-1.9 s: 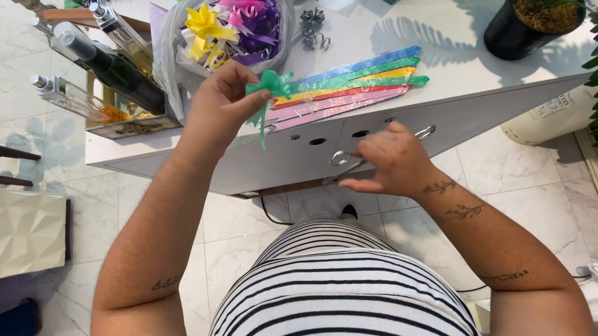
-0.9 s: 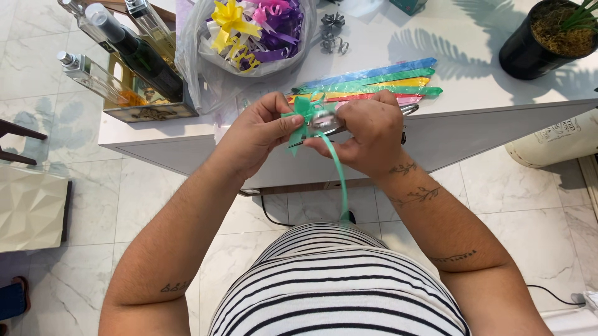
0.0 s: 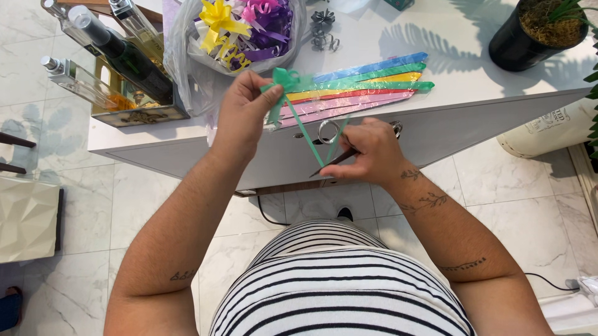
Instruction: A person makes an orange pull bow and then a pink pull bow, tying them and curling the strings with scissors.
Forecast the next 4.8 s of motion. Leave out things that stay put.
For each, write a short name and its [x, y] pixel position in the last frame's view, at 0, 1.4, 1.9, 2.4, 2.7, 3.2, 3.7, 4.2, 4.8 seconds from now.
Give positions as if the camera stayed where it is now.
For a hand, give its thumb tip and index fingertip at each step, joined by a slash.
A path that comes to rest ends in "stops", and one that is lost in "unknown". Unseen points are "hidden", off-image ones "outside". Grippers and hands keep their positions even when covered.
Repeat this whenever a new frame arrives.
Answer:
green pull bow: [285, 81] [317, 90] [315, 76] [326, 83] [329, 81] [312, 93] [321, 103] [350, 8] [345, 15]
metal scissors: [350, 149] [404, 46] [410, 56] stops
left hand: [279, 85]/[269, 90] [316, 98]/[304, 89] [316, 80]/[304, 83] [332, 89]/[317, 88] [333, 87]/[321, 87] [313, 96]/[306, 85] [327, 111]/[338, 109] [245, 160]/[252, 157] [290, 130]/[299, 129]
right hand: [320, 173]/[351, 153] [389, 51]/[407, 32] [360, 118]/[365, 112] [366, 137]/[370, 107] [365, 131]/[363, 122] [380, 134]/[373, 133] [344, 88]/[338, 86] [366, 0]/outside [383, 28]/[375, 24]

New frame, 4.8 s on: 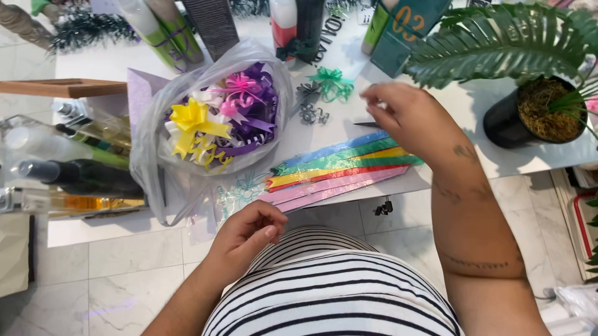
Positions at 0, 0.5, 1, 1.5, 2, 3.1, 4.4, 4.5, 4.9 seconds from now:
green pull bow ribbon: [360, 162] [369, 165] [402, 169] [448, 198] [370, 226] [263, 298] [281, 304] stops
left hand: [274, 229]/[284, 222] [356, 199]/[361, 182] [371, 197]/[372, 168] [431, 214]/[437, 195] [361, 257]/[371, 249] [280, 286]/[273, 284] [277, 303]/[275, 304] [278, 304]/[277, 305] [279, 302]/[275, 297]
right hand: [373, 107]/[364, 96] [410, 166]/[409, 151] [427, 170]/[432, 168] [446, 190]/[442, 187] [390, 158]/[394, 159] [271, 311]/[266, 298] [290, 288]/[290, 284] [285, 288]/[279, 283] [282, 286]/[278, 280]

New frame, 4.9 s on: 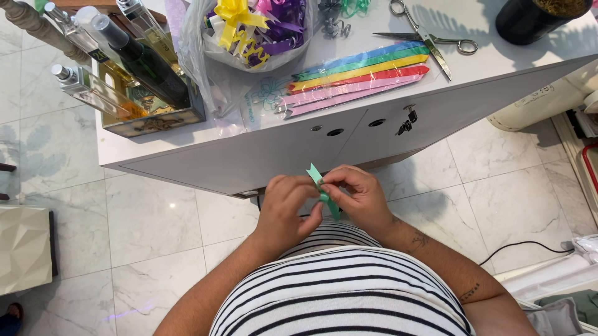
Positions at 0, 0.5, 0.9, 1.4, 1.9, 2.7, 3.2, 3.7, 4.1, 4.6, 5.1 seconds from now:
green pull bow ribbon: [324, 195] [327, 193] [332, 201] [338, 197] [332, 187] [322, 177] [322, 191] [324, 182] [321, 176] [322, 166] [324, 185]
left hand: [323, 201]/[319, 196] [325, 192]/[323, 180] [331, 196]/[327, 185] [332, 186]/[326, 186] [326, 174]/[322, 172] [311, 167]/[310, 163] [321, 177]/[316, 157] [319, 187]/[316, 194] [304, 168]/[316, 173] [318, 172]/[316, 168] [312, 170]/[318, 165]
right hand: [324, 186]/[320, 181] [331, 187]/[327, 181] [329, 186]/[328, 179] [325, 179]/[326, 174] [326, 166]/[324, 162] [331, 164]/[329, 167] [328, 167]/[327, 169] [336, 160]/[331, 158] [333, 161]/[329, 160] [326, 172]/[322, 172] [322, 174]/[317, 175]

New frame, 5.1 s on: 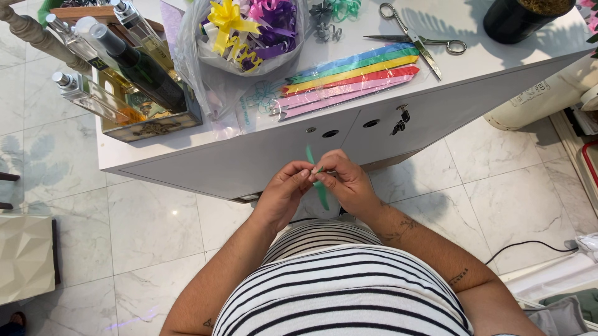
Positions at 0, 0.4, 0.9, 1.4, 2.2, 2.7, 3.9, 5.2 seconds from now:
green pull bow ribbon: [319, 184] [313, 190] [318, 187] [313, 187] [308, 193] [313, 196] [382, 157] [400, 145]
left hand: [307, 170]/[313, 165] [311, 176]/[314, 170] [318, 172]/[314, 169] [316, 178]/[313, 177] [312, 186]/[308, 185] [312, 189]/[307, 189] [380, 157]/[375, 155] [387, 136]/[387, 133]
right hand: [316, 173]/[312, 174] [316, 173]/[314, 178] [305, 163]/[304, 164] [304, 142]/[301, 141] [312, 91]/[309, 95] [327, 63]/[328, 68] [378, 145]/[377, 147] [401, 127]/[399, 124]

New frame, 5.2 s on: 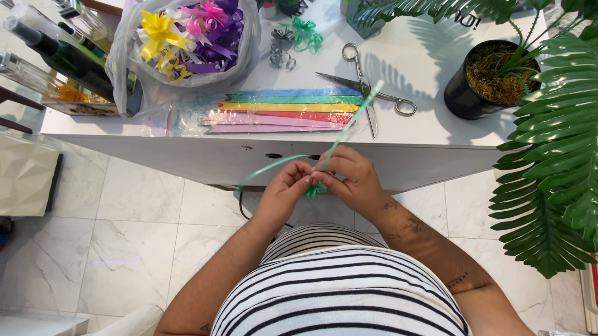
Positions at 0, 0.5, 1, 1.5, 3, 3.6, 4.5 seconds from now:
green pull bow ribbon: [315, 189] [304, 190] [301, 198] [301, 181] [291, 191] [284, 194] [297, 179]
left hand: [311, 175]/[314, 172] [301, 174]/[304, 171] [298, 177]/[299, 176] [297, 171]/[294, 167] [289, 171]/[297, 168] [279, 173]/[286, 172] [267, 176]/[271, 170]
right hand: [311, 173]/[312, 169] [308, 169]/[299, 163] [311, 172]/[308, 172] [308, 177]/[305, 174] [295, 176]/[285, 173] [309, 164]/[308, 166] [313, 175]/[306, 165]

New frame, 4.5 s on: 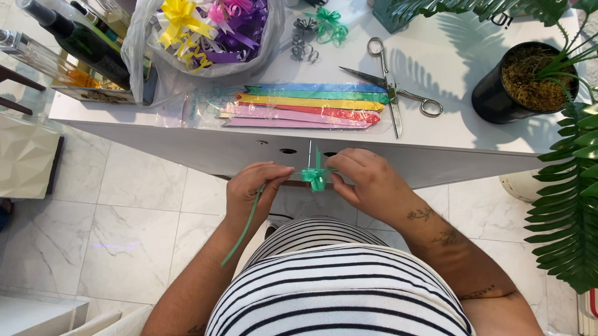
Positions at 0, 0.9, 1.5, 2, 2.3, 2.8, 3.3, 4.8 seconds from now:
green pull bow ribbon: [316, 178] [317, 202] [320, 201] [318, 198] [319, 190] [317, 182] [305, 166] [237, 196]
left hand: [285, 174]/[291, 168] [305, 191]/[306, 195] [289, 181]/[291, 184] [283, 182]/[284, 184] [282, 181]/[282, 181] [274, 175]/[276, 175] [247, 143]/[268, 137] [238, 188]/[242, 188]
right hand: [332, 175]/[325, 164] [333, 194]/[326, 194] [336, 197]/[332, 198] [340, 200]/[336, 198] [343, 195]/[340, 193] [340, 186]/[339, 185] [320, 169]/[314, 167] [304, 183]/[301, 158]

